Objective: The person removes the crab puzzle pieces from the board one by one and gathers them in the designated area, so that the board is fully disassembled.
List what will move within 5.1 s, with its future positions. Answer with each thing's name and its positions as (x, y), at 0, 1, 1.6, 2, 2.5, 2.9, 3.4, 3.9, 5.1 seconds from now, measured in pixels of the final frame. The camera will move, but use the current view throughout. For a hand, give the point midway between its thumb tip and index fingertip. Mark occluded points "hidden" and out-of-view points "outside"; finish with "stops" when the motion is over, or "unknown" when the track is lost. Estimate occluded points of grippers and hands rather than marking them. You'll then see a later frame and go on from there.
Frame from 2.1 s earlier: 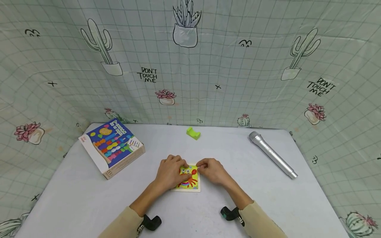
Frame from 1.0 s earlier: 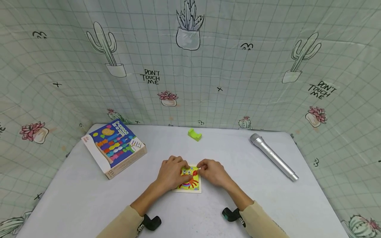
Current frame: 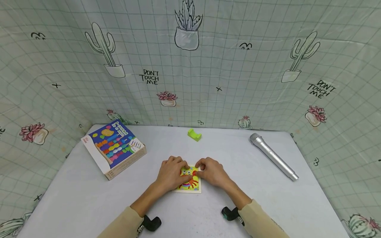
puzzle piece with red crab claw: (195, 171) (195, 171) (209, 169) (231, 169) (235, 168) stops
left hand: (192, 172) (192, 172) (191, 171) (186, 173) stops
right hand: (198, 170) (196, 167) (210, 165) (231, 165) (235, 164) stops

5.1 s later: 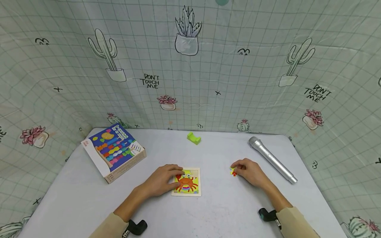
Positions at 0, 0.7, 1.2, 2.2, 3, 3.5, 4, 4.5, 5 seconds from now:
puzzle piece with crab eyes: (187, 174) (187, 174) (187, 174) (187, 174) (187, 174) (187, 174) (187, 173) (187, 173) (198, 168)
right hand: (234, 168) (223, 166) (199, 174) (193, 172) (193, 173) (193, 173) (194, 172) (194, 172) (205, 167)

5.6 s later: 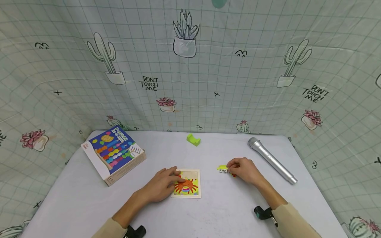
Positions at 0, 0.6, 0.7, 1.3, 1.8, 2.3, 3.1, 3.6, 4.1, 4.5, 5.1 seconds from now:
right hand: (229, 168) (229, 170) (229, 170) (229, 170) (229, 170) (230, 171) (225, 169) (203, 174) (188, 177) stops

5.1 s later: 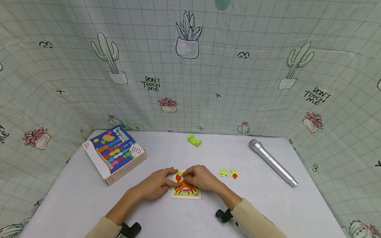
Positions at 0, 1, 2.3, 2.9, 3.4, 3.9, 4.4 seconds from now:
puzzle piece with red crab claw: (179, 177) (179, 177) (209, 170) (214, 173) stops
right hand: (185, 177) (185, 173) (212, 165) (217, 168) stops

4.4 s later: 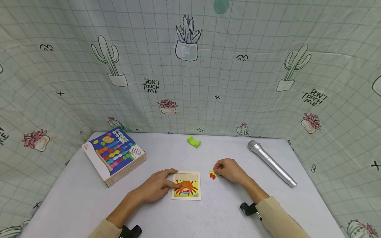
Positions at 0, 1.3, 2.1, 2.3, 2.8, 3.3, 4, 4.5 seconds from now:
puzzle piece with crab legs: (194, 186) (194, 186) (194, 186) (194, 186) (194, 185) (194, 186) (229, 185) (236, 186)
left hand: (177, 185) (180, 183) (189, 191) stops
right hand: (216, 171) (198, 185) (198, 184) (198, 185) (198, 182) (199, 182) (232, 180) (238, 181)

